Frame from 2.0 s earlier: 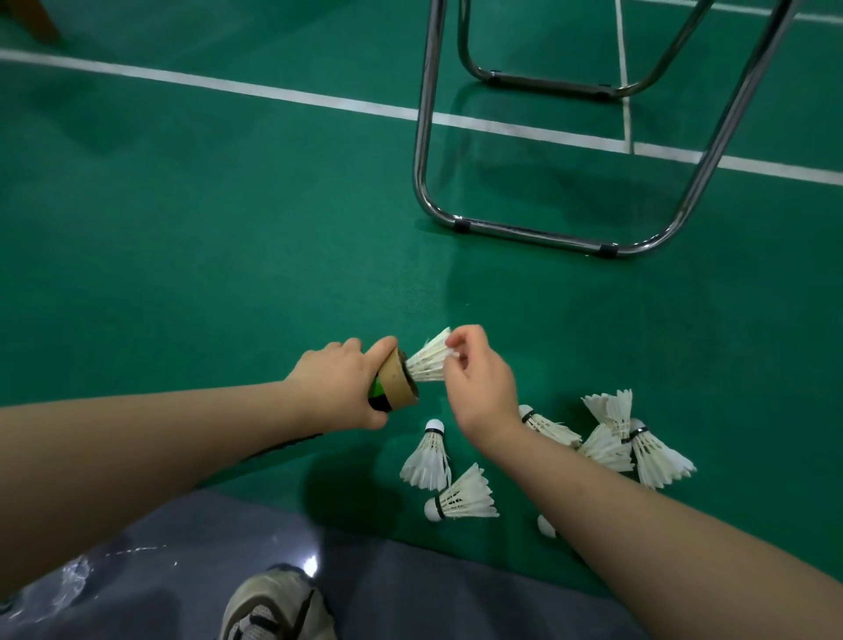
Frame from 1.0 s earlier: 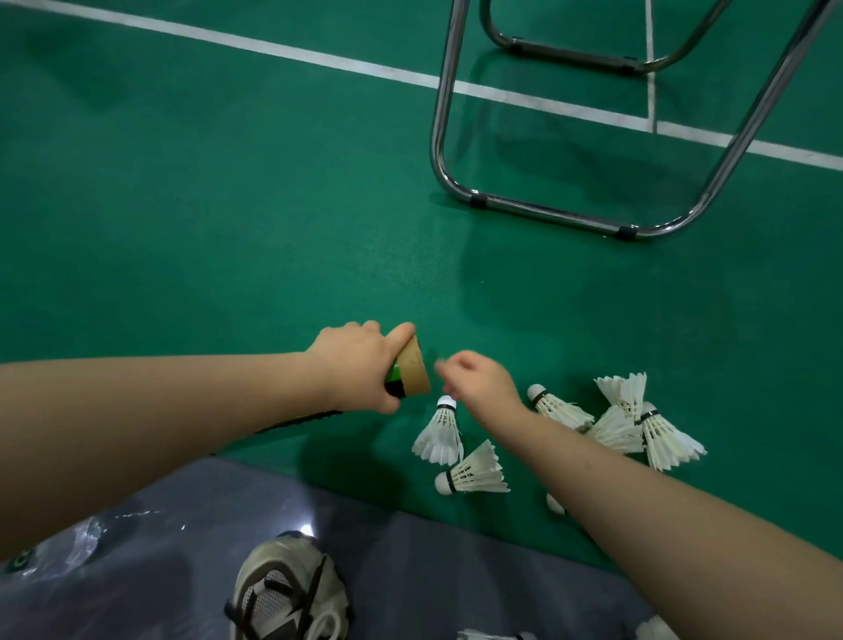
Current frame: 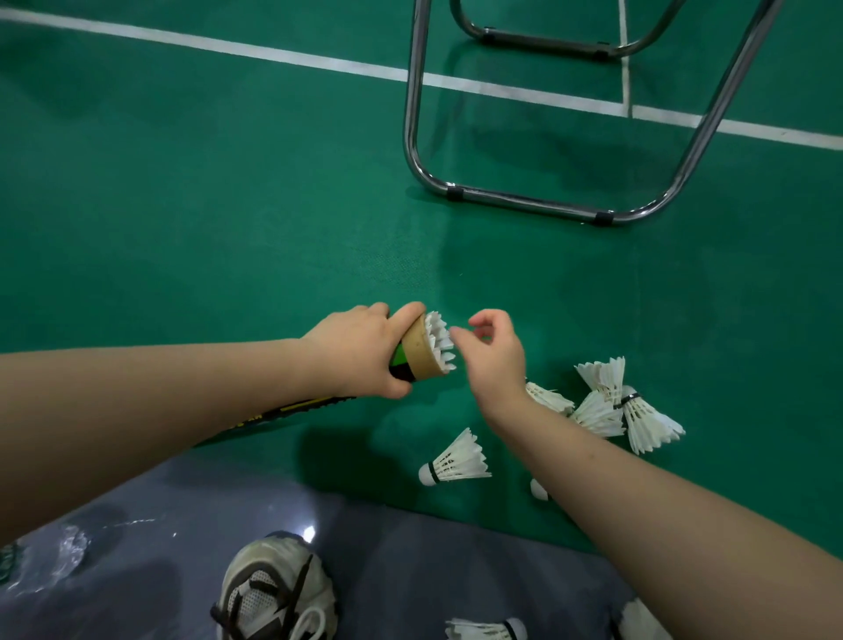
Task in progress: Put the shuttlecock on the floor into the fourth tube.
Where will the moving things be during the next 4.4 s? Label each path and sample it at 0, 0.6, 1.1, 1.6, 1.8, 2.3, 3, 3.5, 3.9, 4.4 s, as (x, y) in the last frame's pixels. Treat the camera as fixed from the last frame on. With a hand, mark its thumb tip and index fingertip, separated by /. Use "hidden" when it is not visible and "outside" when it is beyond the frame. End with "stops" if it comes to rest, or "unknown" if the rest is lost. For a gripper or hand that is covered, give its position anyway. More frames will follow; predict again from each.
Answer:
black and green shuttlecock tube: (411, 354) (419, 362) (417, 387) (437, 364) (440, 367) (479, 369) (497, 377) (543, 376) (561, 381) (466, 406)
white feather shuttlecock: (457, 461) (457, 461) (451, 458) (469, 351) hidden hidden hidden hidden hidden hidden
white feather shuttlecock: (548, 397) (548, 397) (548, 397) (548, 397) (548, 400) (547, 408) (560, 365) hidden hidden hidden
white feather shuttlecock: (605, 377) (605, 377) (605, 377) (605, 377) (605, 377) (605, 377) (605, 377) (605, 377) (605, 377) (598, 355)
left hand: (413, 379)/(425, 304) (426, 383)/(440, 309) (414, 407)/(430, 331) (433, 392)/(439, 323) (439, 393)/(446, 322) (477, 391)/(486, 319) (497, 400)/(505, 337) (535, 409)/(557, 344) (562, 406)/(571, 338) (558, 404)/(565, 339)
right hand: (453, 329)/(466, 323) (424, 371)/(421, 366) (452, 434)/(476, 450) (461, 339)/(463, 371) (443, 343)/(427, 353) (549, 353)/(536, 370) (574, 351)/(561, 349) (539, 391)/(512, 371) (597, 335)/(591, 378) (619, 359)/(617, 358)

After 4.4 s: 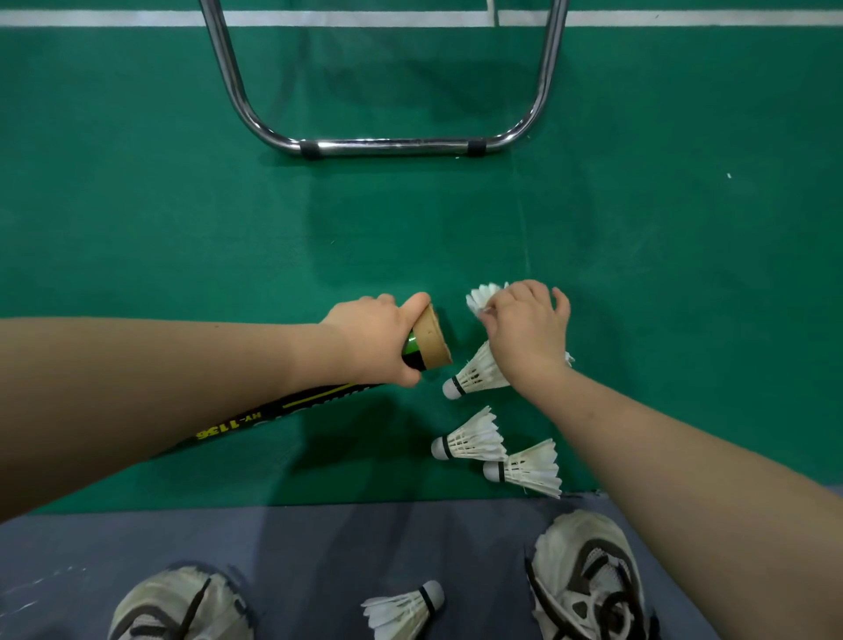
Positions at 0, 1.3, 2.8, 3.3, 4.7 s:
black and green shuttlecock tube: (323, 393) (340, 390) (257, 431) (227, 434) (197, 483)
white feather shuttlecock: (477, 373) (477, 373) (477, 373) (411, 326) hidden
white feather shuttlecock: (470, 439) (470, 439) (470, 439) (470, 439) (445, 379)
left hand: (422, 367)/(423, 295) (437, 369)/(449, 287) (398, 387)/(399, 305) (386, 384)/(384, 300) (353, 442)/(362, 355)
right hand: (485, 303)/(489, 302) (536, 344)/(542, 336) (477, 354)/(505, 337) (435, 303)/(421, 313) (470, 356)/(462, 375)

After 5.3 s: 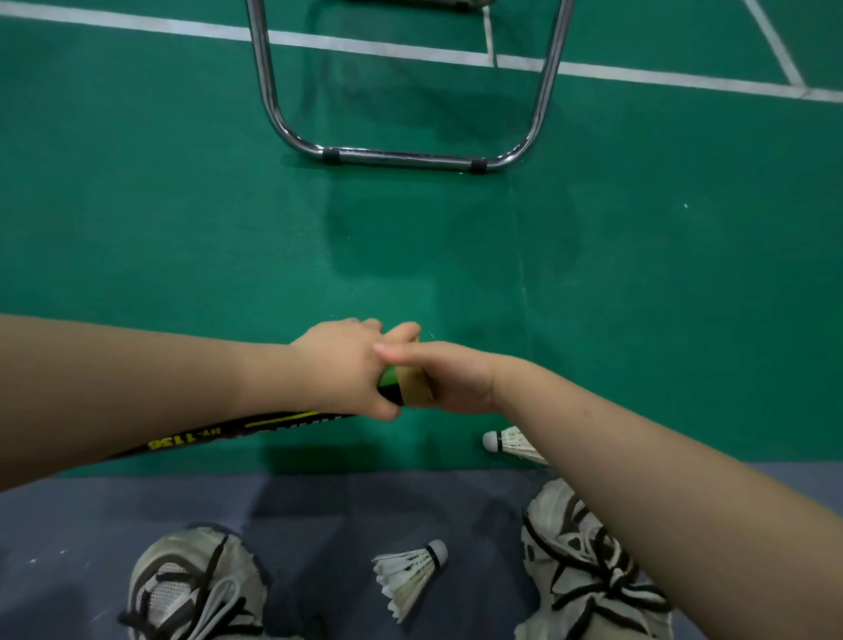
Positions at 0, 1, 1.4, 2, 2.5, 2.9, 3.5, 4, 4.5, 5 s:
black and green shuttlecock tube: (257, 422) (314, 418) (261, 423) (192, 498) (174, 469) (191, 462) (218, 446) (237, 430) (261, 426) (366, 380)
white feather shuttlecock: (515, 443) (508, 355) (433, 342) hidden hidden hidden hidden hidden hidden hidden
white feather shuttlecock: (408, 574) (408, 574) (408, 574) (408, 574) (408, 574) (400, 556) (444, 363) (422, 342) hidden hidden
left hand: (403, 401)/(413, 333) (440, 410)/(463, 333) (420, 388)/(416, 321) (364, 460)/(376, 387) (338, 427)/(350, 334) (351, 419)/(361, 327) (372, 407)/(383, 320) (391, 390)/(398, 308) (389, 394)/(406, 306) (376, 397)/(392, 312)
right hand: (371, 347)/(358, 362) (538, 346)/(539, 337) (430, 339)/(430, 354) (321, 432)/(312, 430) (357, 518)/(375, 505) (401, 530)/(404, 514) (452, 363)/(432, 351) (414, 351)/(406, 333) (387, 356)/(380, 353) (373, 360)/(367, 355)

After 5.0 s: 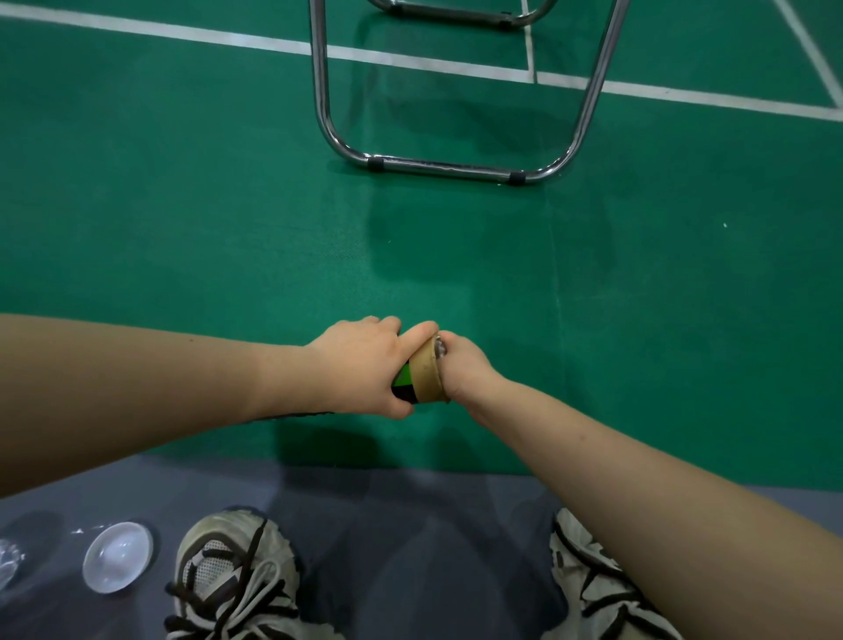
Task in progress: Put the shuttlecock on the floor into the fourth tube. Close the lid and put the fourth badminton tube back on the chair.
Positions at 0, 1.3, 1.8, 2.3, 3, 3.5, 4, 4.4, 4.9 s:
black and green shuttlecock tube: (411, 377) (378, 191) (326, 20) (302, 32) (274, 126) (268, 154) (271, 178) (268, 188) (260, 216)
white round tube lid: hidden outside outside outside outside outside (287, 19) (275, 38) (286, 80)
left hand: (420, 394)/(439, 314) (400, 215)/(389, 103) (372, 15)/outside (340, 16)/outside (327, 36)/outside (327, 63)/outside (335, 80)/outside (332, 97)/outside (336, 157)/(263, 41)
right hand: (415, 359)/(410, 354) (390, 157)/(381, 146) outside outside outside outside outside outside/(264, 9) (249, 36)/(265, 75)

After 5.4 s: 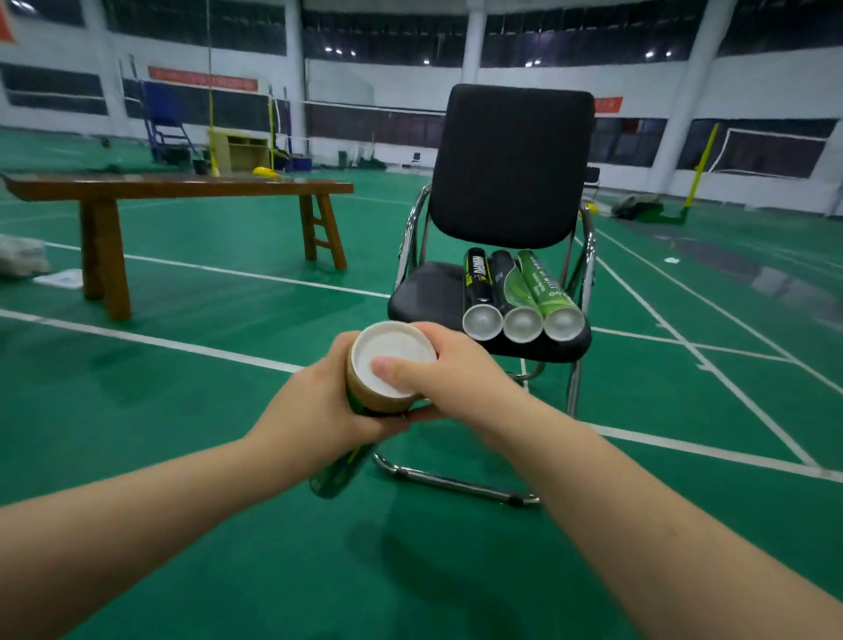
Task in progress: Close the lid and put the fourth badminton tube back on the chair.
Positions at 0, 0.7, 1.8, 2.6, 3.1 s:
black and green shuttlecock tube: (362, 416) (465, 246) (443, 254) (448, 266) (448, 270)
white round tube lid: (393, 358) (468, 241) (440, 281) (438, 304) (441, 304)
left hand: (412, 423)/(387, 345) (477, 270)/(461, 214) (450, 273)/(447, 250) (437, 296)/(448, 274) (443, 312)/(434, 273)
right hand: (370, 364)/(377, 340) (460, 232)/(470, 209) (449, 262)/(448, 250) (448, 291)/(443, 279) (449, 302)/(451, 281)

